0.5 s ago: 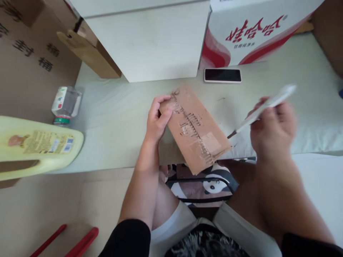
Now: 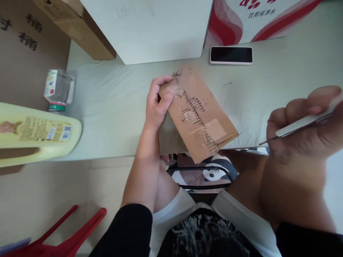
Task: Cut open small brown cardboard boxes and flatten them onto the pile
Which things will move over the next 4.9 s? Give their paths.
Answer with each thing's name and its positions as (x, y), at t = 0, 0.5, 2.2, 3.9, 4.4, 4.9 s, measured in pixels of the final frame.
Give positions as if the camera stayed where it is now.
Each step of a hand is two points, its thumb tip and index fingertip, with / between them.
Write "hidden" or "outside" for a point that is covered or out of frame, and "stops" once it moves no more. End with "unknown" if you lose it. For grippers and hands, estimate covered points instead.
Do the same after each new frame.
small brown cardboard box: (198, 116) (197, 115) (198, 114) (201, 87) (199, 113) (242, 88)
white utility knife: (277, 112) (280, 141) (319, 120) (253, 104) stops
left hand: (172, 92)/(170, 81) (172, 91)/(170, 81) (168, 89)/(165, 81) (165, 96)/(166, 100) unknown

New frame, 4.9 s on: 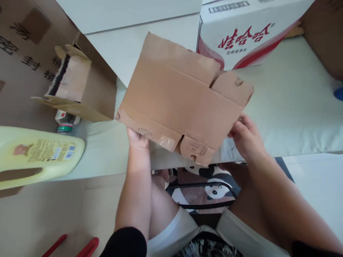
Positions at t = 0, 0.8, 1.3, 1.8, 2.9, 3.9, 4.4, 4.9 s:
small brown cardboard box: (226, 109) outside hidden hidden hidden hidden hidden hidden
white utility knife: (240, 120) (240, 120) (240, 120) (240, 120) (240, 120) (240, 120) (240, 120) (236, 108)
small brown cardboard box: (83, 87) (83, 87) (83, 87) (83, 87) (177, 133) (185, 116) (178, 142) (184, 133)

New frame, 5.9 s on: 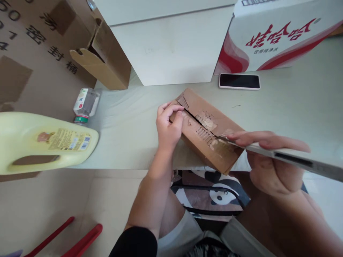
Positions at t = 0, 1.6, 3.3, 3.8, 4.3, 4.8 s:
white utility knife: (284, 156) (284, 118) hidden hidden hidden (230, 131)
small brown cardboard box: (206, 131) (205, 126) (214, 113) (208, 120) (194, 119) (169, 105)
left hand: (178, 112)/(183, 110) (170, 110)/(173, 108) (154, 105)/(164, 103) (160, 106)/(161, 110) (155, 102)/(159, 107) (138, 102)/(137, 102)
right hand: (257, 152)/(261, 148) (266, 131)/(259, 120) unknown

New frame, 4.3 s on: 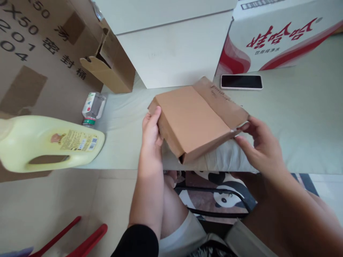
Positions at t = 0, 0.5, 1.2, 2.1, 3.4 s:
white utility knife: hidden (232, 132) (246, 159) (231, 161) (225, 156)
small brown cardboard box: (196, 120) (171, 107) (180, 106) (180, 105) (179, 103)
left hand: (158, 104)/(162, 108) (142, 104)/(141, 105) (154, 104)/(150, 106) stops

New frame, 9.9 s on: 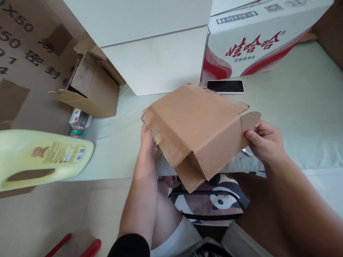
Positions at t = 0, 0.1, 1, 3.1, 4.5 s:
small brown cardboard box: (197, 132) (203, 134) (195, 122) outside hidden
small brown cardboard box: (91, 87) (91, 87) (91, 87) (91, 87) (99, 95)
left hand: (160, 114)/(157, 117) (158, 112)/(155, 117) (174, 128)/(174, 131) (173, 123)/(176, 128) (91, 144)/(94, 146)
right hand: (242, 132)/(249, 133) (245, 127)/(251, 129) (229, 127)/(231, 131) unknown

